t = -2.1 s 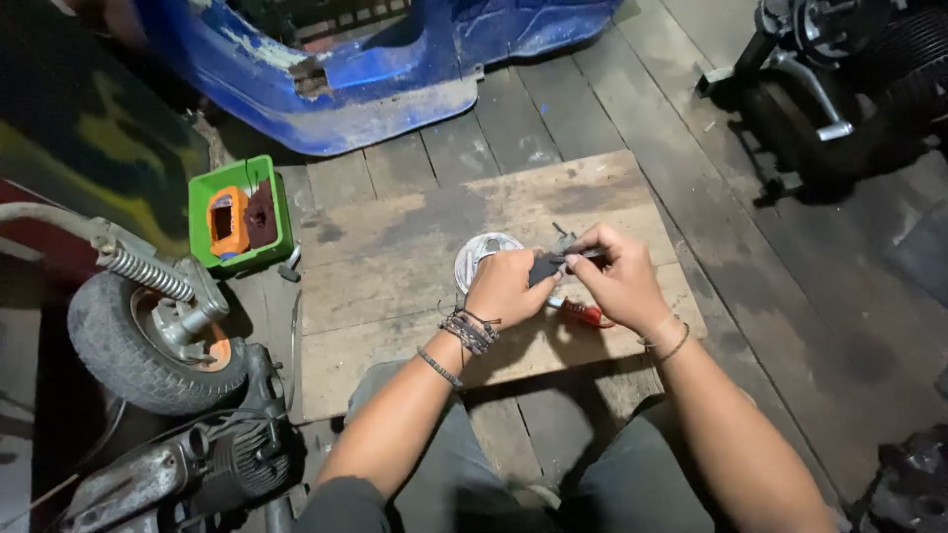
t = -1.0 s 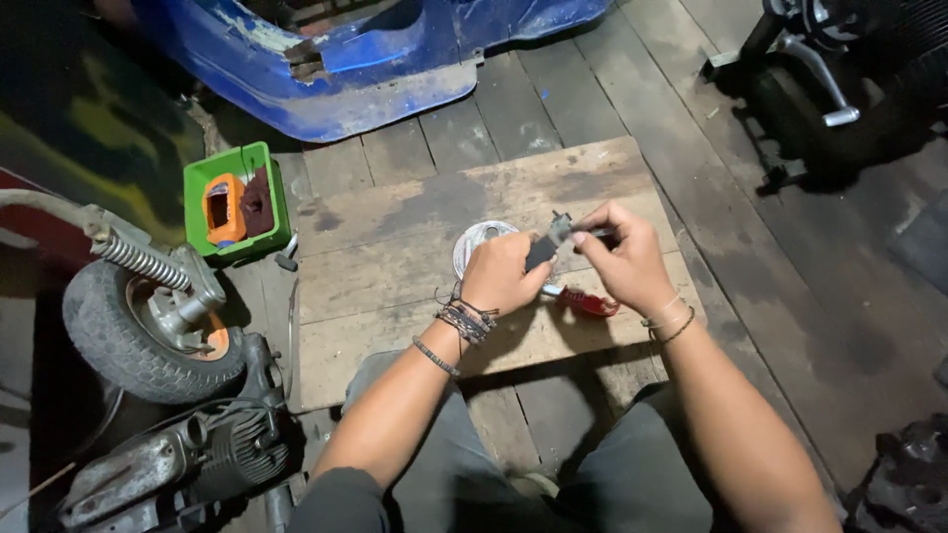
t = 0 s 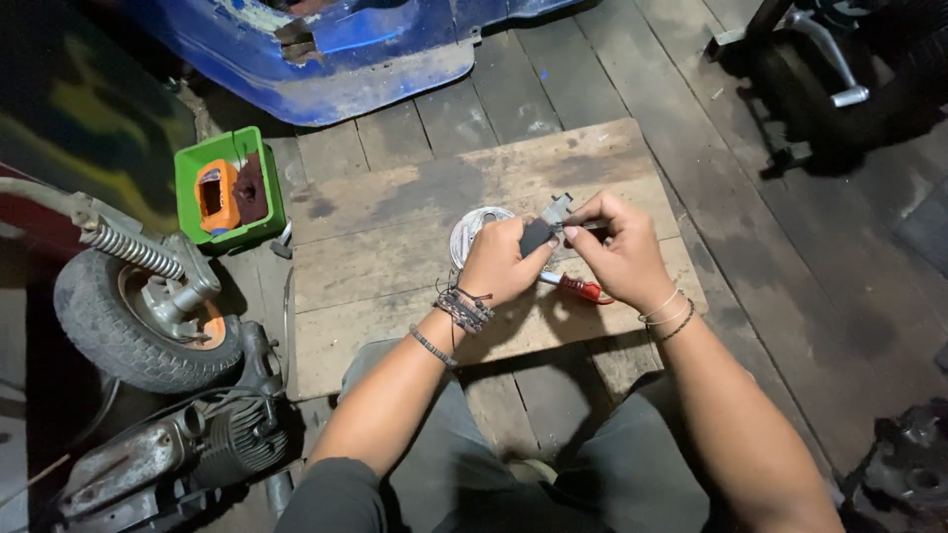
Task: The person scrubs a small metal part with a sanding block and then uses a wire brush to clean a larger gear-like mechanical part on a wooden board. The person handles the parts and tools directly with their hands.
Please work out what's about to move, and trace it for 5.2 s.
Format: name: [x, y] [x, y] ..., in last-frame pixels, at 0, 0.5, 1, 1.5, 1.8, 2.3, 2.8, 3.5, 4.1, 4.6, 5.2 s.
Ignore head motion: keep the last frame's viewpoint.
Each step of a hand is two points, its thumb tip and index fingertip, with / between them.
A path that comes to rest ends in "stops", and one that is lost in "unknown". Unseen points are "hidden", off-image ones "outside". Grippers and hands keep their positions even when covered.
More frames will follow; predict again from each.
small metal scraping tool with dark tip: [588, 225] [592, 225] [574, 223] [563, 229] stops

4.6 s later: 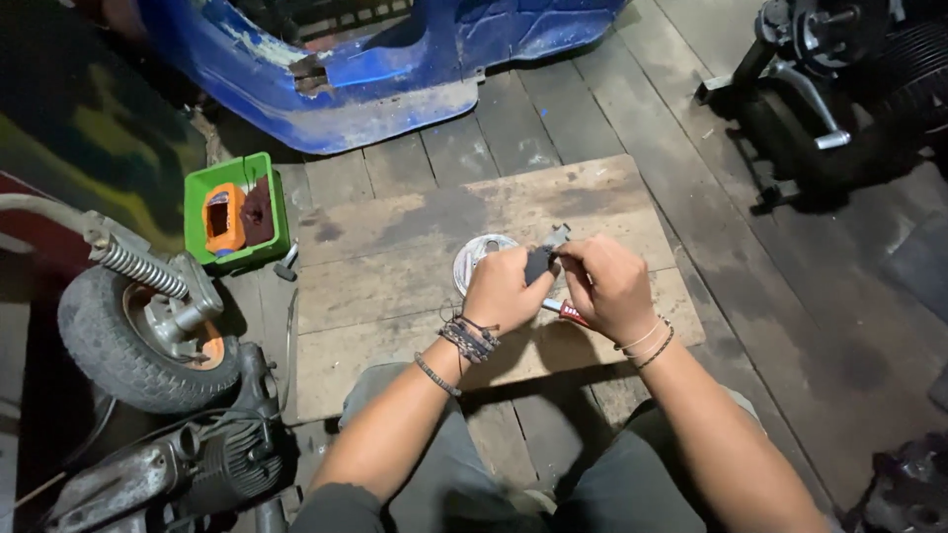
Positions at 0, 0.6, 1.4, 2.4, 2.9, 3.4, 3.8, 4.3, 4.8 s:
curved metal brake shoe with dark lining: [538, 262] [536, 262] [538, 264] [529, 258] [531, 257] [538, 264] [473, 217] [497, 252] [546, 260]
left hand: [549, 272]/[531, 279] [544, 269]/[526, 281] [549, 274]/[530, 281] [543, 261]/[520, 274] [544, 264]/[523, 275] [547, 269]/[528, 281] [486, 216]/[500, 225] [478, 210]/[518, 225] [562, 289]/[553, 232]
right hand: [570, 256]/[560, 252] [570, 255]/[559, 253] [570, 256]/[560, 255] [571, 255]/[562, 251] [569, 256]/[561, 252] [568, 255]/[559, 251] [584, 242]/[571, 239] [546, 261]/[545, 237] [580, 236]/[574, 242]

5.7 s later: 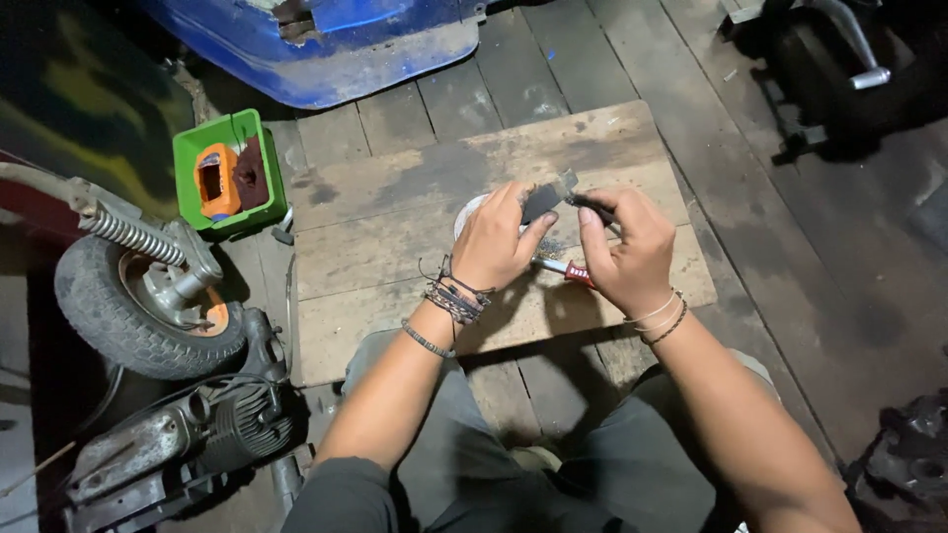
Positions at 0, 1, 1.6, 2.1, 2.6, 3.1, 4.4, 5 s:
curved metal brake shoe with dark lining: [541, 200] [552, 213] stops
left hand: [549, 216]/[540, 195] [562, 231]/[552, 204] [560, 234]/[548, 209] [553, 224]/[541, 202] [555, 224]/[543, 213] [560, 230]/[546, 211] [555, 221]/[541, 199] [560, 228]/[545, 203]

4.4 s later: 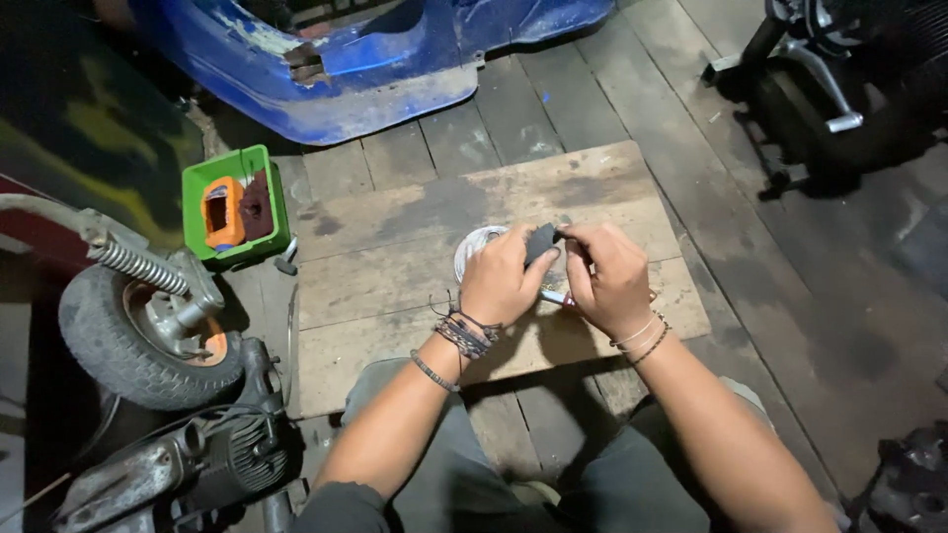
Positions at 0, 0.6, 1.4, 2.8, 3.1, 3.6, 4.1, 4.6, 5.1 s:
curved metal brake shoe with dark lining: [539, 243] [543, 247] [543, 245] [546, 252] [517, 231] [540, 241] [523, 231] [538, 239] [542, 248]
small metal scraping tool with dark tip: [573, 241] [576, 244] [577, 240] [577, 244] [580, 240] [582, 244] [580, 242] [586, 244] [612, 221]
left hand: [551, 255]/[537, 234] [556, 262]/[541, 237] [553, 259]/[540, 239] [557, 269]/[544, 244] [530, 240]/[520, 222] [550, 255]/[535, 229] [537, 243]/[523, 224] [549, 254]/[532, 232] [554, 265]/[544, 240]
right hand: [569, 241]/[560, 233] [574, 243]/[564, 235] [575, 242]/[567, 234] [576, 242]/[566, 233] [580, 242]/[572, 231] [582, 246]/[575, 236] [579, 244]/[575, 232] [584, 244]/[581, 237] [618, 225]/[619, 213]

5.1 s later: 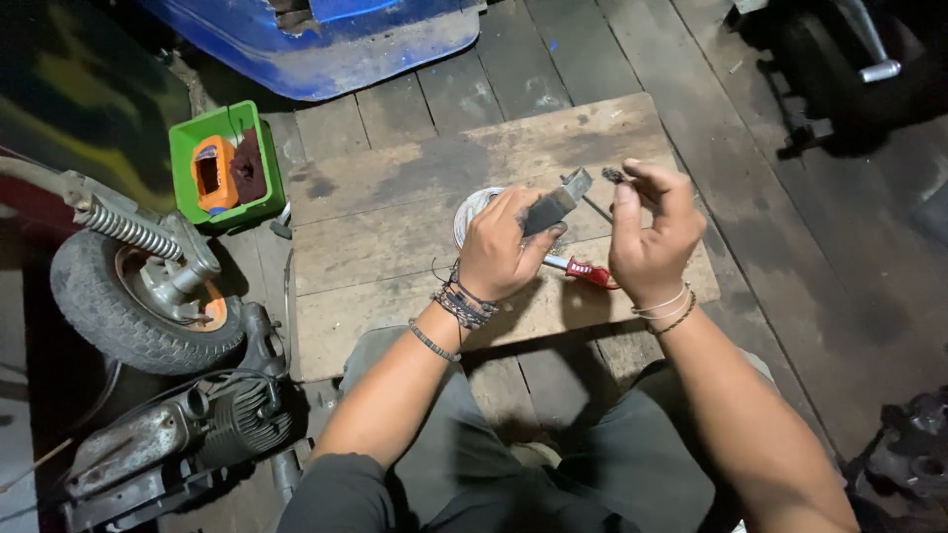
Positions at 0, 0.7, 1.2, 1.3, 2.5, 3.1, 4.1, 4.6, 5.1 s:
curved metal brake shoe with dark lining: [548, 209] [528, 206] [550, 208] [555, 211] [523, 196] [518, 192] [507, 190] [515, 191] [525, 190]
small metal scraping tool with dark tip: [625, 179] [603, 191] [633, 182] [615, 211] [593, 203] [564, 221] [557, 229] [546, 221] [593, 204]
left hand: [561, 228]/[550, 201] [542, 221]/[540, 192] [562, 225]/[550, 197] [567, 228]/[555, 199] [519, 191]/[523, 173] [510, 178]/[507, 170] [494, 161]/[497, 170] [505, 173]/[506, 172] [525, 199]/[521, 159]
right hand: [632, 183]/[633, 170] [607, 189]/[613, 177] [639, 175]/[644, 162] [612, 192]/[615, 177] [586, 191]/[576, 171] [545, 216]/[542, 184] [538, 229]/[540, 198] [535, 230]/[528, 206] [587, 194]/[584, 164]

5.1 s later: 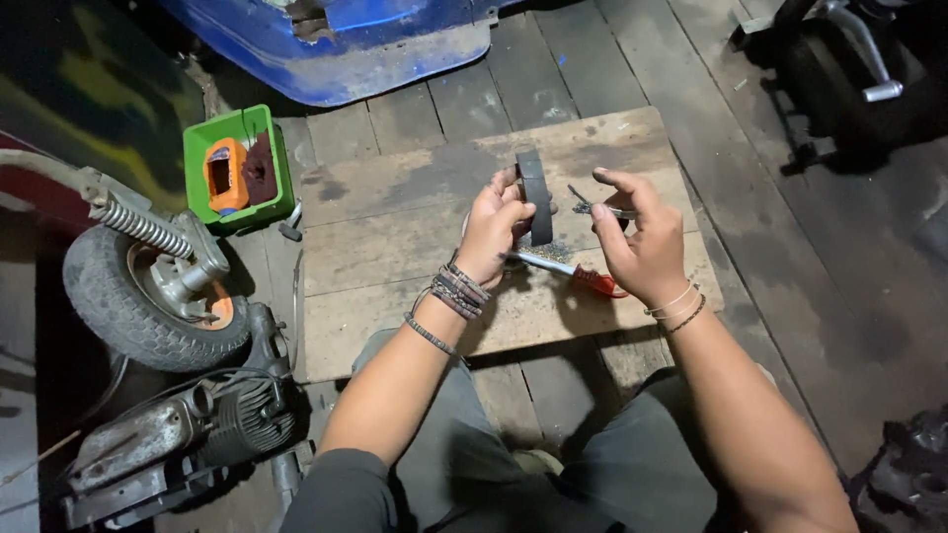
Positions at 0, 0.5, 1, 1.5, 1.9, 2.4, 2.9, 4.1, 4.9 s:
curved metal brake shoe with dark lining: [536, 197] [552, 206] [561, 209] [564, 217] [563, 216] [567, 223] [562, 210] [539, 205] [557, 232]
small metal scraping tool with dark tip: [604, 212] [602, 213] [599, 215] [627, 192] [602, 212] [614, 202] [625, 199] hidden hidden
left hand: [536, 206]/[533, 167] [548, 219]/[553, 174] [556, 225]/[561, 179] [560, 222]/[562, 186] [561, 222]/[562, 187] [564, 235]/[567, 189] [548, 232]/[552, 181] [529, 234]/[528, 193] [545, 248]/[548, 230]
right hand: [599, 202]/[597, 173] [599, 202]/[598, 174] [585, 204]/[583, 172] [617, 180]/[614, 151] [592, 199]/[591, 168] [601, 191]/[602, 158] [616, 186]/[618, 156] [625, 213]/[616, 198] [604, 230]/[600, 218]

